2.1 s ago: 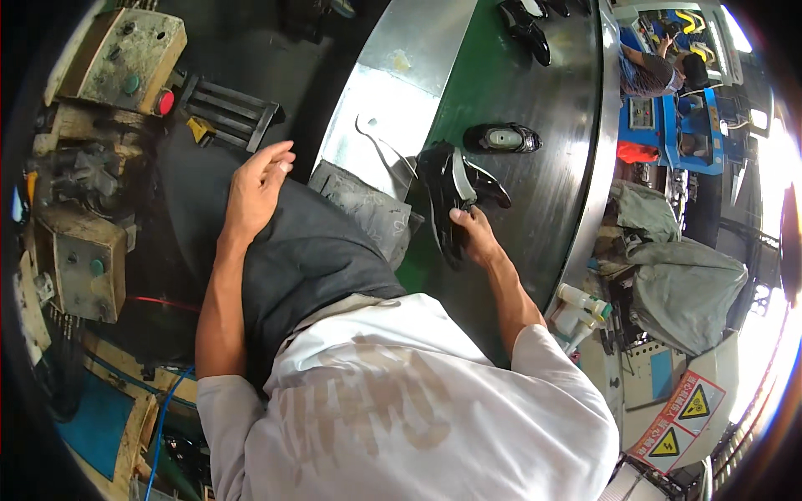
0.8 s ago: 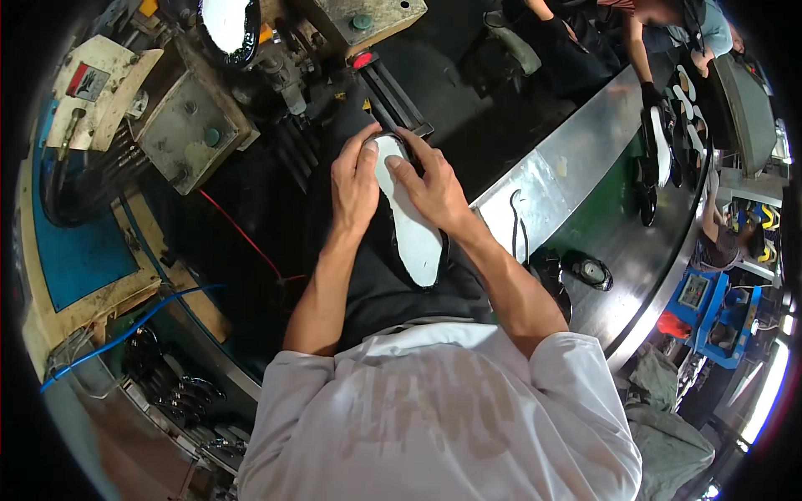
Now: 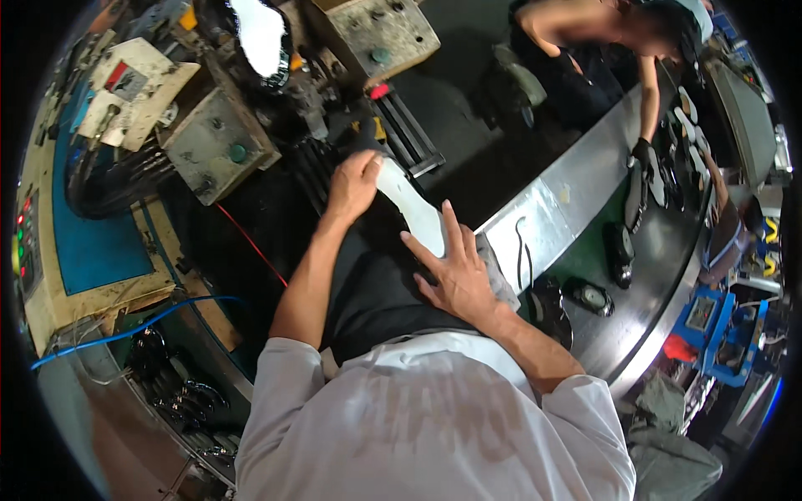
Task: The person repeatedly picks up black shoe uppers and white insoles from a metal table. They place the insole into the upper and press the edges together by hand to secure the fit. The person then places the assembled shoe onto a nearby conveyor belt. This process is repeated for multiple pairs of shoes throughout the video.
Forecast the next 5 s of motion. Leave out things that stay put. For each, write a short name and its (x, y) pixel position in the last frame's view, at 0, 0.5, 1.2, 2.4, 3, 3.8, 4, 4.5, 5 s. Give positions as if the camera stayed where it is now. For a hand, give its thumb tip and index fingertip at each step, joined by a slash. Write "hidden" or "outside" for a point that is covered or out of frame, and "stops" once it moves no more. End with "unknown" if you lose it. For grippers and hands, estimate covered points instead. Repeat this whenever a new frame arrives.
black patent shoe with white insole: (411, 213) (406, 208) (415, 131) (252, 9) (256, 10) (219, 10) (217, 14) outside outside
black patent shoe with white insole: (259, 38) (259, 38) (259, 38) (223, 281) (243, 278) (261, 169) (263, 160) (322, 153) (371, 177)
left hand: (378, 158)/(379, 158) (377, 164)/(379, 161) (236, 83)/(242, 79) (220, 320)/(228, 286) (255, 328)/(230, 275) (263, 218)/(241, 174) (265, 208)/(241, 164) (339, 222)/(284, 155) (376, 250)/(338, 185)
right hand: (422, 278)/(404, 235) (428, 279)/(404, 247) (435, 214)/(420, 172) (264, 77)/(248, 39) (269, 80)/(253, 39) (221, 16)/outside (216, 15)/outside (355, 65)/(302, 78) (403, 146)/(381, 104)

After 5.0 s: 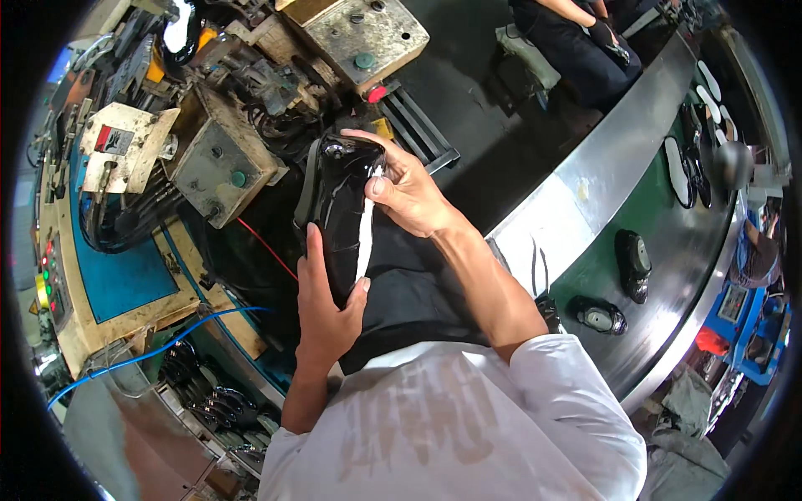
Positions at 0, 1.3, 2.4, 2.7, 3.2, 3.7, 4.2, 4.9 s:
black patent shoe with white insole: (340, 215) (313, 459) (323, 468) (323, 457) hidden hidden hidden hidden
black patent shoe with white insole: (548, 313) (548, 313) (548, 313) (548, 313) (548, 313) (548, 313) (580, 378) (434, 231)
left hand: (360, 281)/(312, 225) (332, 453)/(312, 470) (348, 469)/(326, 466) (346, 457)/(330, 452) (284, 376)/(277, 366) (484, 263)/(492, 252) (486, 255)/(491, 247) (407, 165)/(420, 149)
right hand: (361, 184)/(345, 133) (325, 224)/(327, 220) (304, 241)/(309, 228) (322, 211)/(325, 197) (383, 166)/(381, 156) (637, 362)/(637, 361) (532, 380)/(543, 366) (447, 283)/(464, 242)

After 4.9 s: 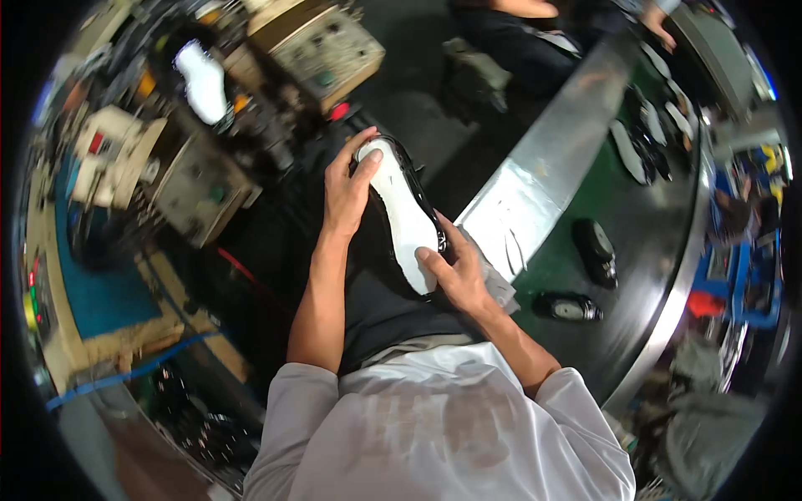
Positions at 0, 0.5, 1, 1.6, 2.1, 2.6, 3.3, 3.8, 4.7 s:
black patent shoe with white insole: (203, 83) (203, 83) (203, 83) (203, 83) (203, 83) (199, 86) (182, 272) (208, 259) (210, 209)
black patent shoe with white insole: (402, 215) (379, 237) (383, 239) (387, 242) (351, 212) (281, 84) (185, 72) (184, 81) hidden
left hand: (366, 145)/(377, 135) (344, 179)/(346, 164) (353, 184)/(358, 165) (358, 187)/(362, 177) (334, 186)/(340, 182) (188, 98)/(206, 94) (187, 308)/(201, 272) (235, 302)/(206, 263) (242, 247)/(202, 229)
right hand: (420, 251)/(431, 216) (369, 188)/(375, 166) (367, 204)/(377, 168) (380, 217)/(392, 189) (404, 277)/(375, 251) (362, 175)/(332, 131) (220, 119)/(198, 92) (217, 128)/(194, 98) (169, 102)/(166, 61)

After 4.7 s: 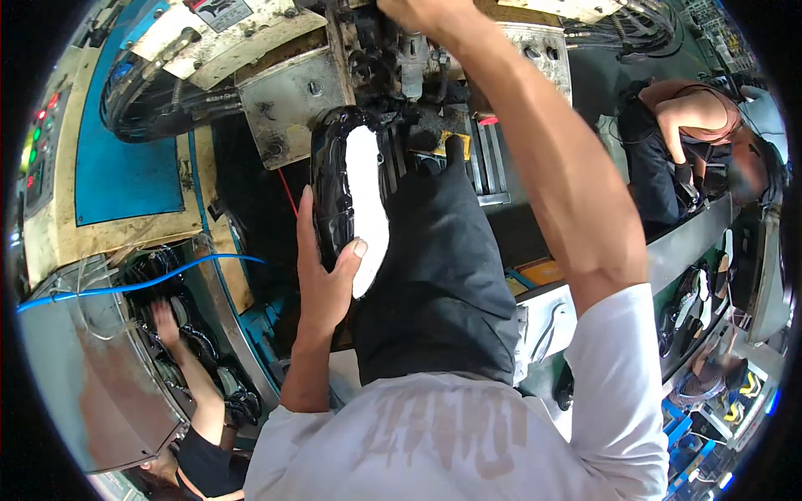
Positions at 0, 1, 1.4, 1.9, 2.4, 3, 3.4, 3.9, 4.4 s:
black patent shoe with white insole: (351, 200) (476, 300) (476, 299) (473, 299) (468, 301) (413, 294) (278, 386) (287, 440) hidden
metal lasting pliers: (548, 328) (551, 318) (558, 303) (580, 250) (521, 257) (497, 245) (449, 242) (470, 232) (560, 287)
left hand: (354, 248)/(309, 192) (465, 323)/(458, 272) (469, 329)/(462, 272) (466, 329)/(455, 274) (465, 327)/(456, 267) (409, 327)/(393, 276) (288, 395)/(267, 390) (316, 431)/(288, 434) (311, 315)/(304, 292)
right hand: (355, 1)/outside (533, 323)/(553, 319) (543, 305)/(543, 294) (534, 256)/(545, 250) (525, 268)/(535, 259) (490, 255)/(491, 242) (462, 246)/(461, 236) (467, 231)/(467, 223) (538, 283)/(546, 282)

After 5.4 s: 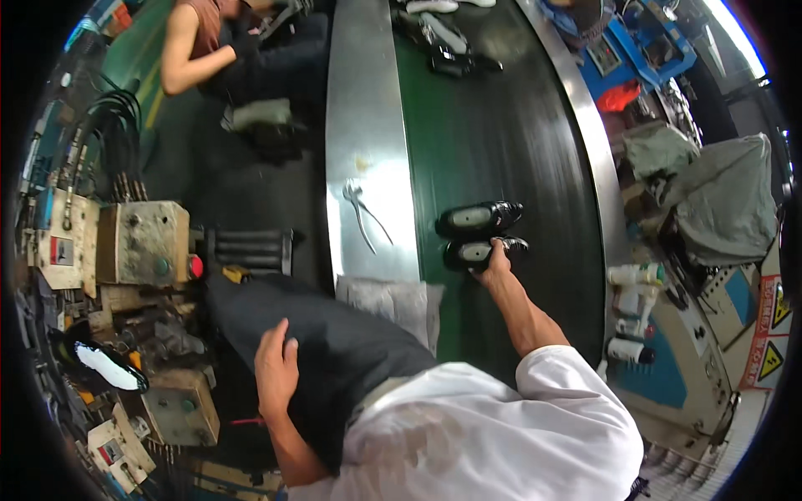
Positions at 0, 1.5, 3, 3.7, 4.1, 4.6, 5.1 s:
black patent shoe with white insole: (107, 363) (107, 363) (107, 363) (109, 361) (110, 411) (215, 469) (228, 470)
black patent shoe with white insole: (485, 253) (245, 438) (246, 372) (158, 321) (77, 388) (83, 401) (90, 396)
left hand: (292, 344)/(284, 324) (220, 369)/(211, 361) (231, 348)/(230, 339) (122, 370)/(123, 350) (132, 415)/(119, 391) (239, 476)/(226, 455) (248, 472)/(234, 451)
right hand: (491, 238)/(489, 248) (236, 363)/(225, 337) (321, 359)/(288, 377) (248, 332)/(208, 330) (149, 352)/(114, 359) (135, 366)/(107, 370) (140, 366)/(109, 369)

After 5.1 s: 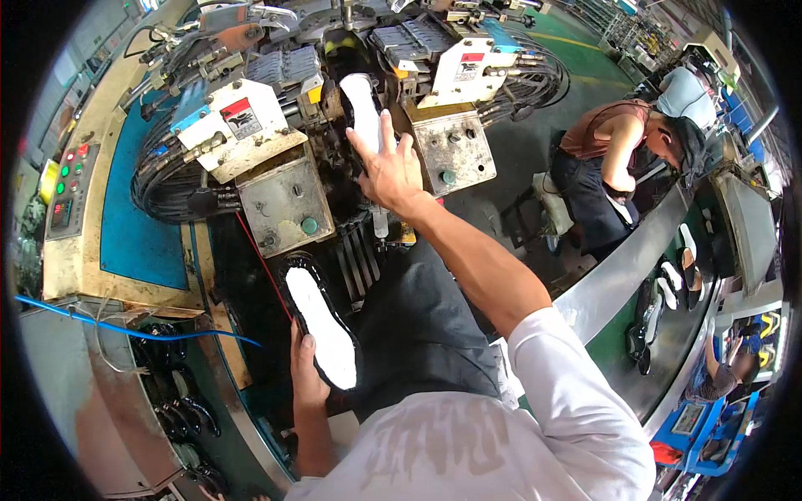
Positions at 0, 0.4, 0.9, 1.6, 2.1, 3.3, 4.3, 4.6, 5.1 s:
black patent shoe with white insole: (321, 323) (351, 314) (371, 259) (372, 287) (354, 365) (207, 454) hidden hidden hidden
black patent shoe with white insole: (365, 119) (358, 103) hidden hidden (358, 83) stops
black patent shoe on green last: (588, 386) (588, 386) (588, 386) (588, 386) (588, 386) (588, 386) (588, 386) (588, 386) (562, 399)
left hand: (305, 336)/(309, 307) (337, 334)/(332, 303) (358, 286)/(350, 261) (375, 322)/(336, 284) (377, 387)/(335, 350) (237, 471)/(212, 449) (487, 334)/(495, 322) (489, 349)/(495, 343) (483, 342)/(487, 337)
right hand: (366, 177)/(351, 132) (359, 151)/(354, 120) (335, 97)/(333, 72) (364, 268)/(364, 227) (360, 325)/(345, 296) (373, 315)/(374, 301) (585, 304)/(588, 296) (587, 433)/(604, 421) (540, 416)/(557, 412)

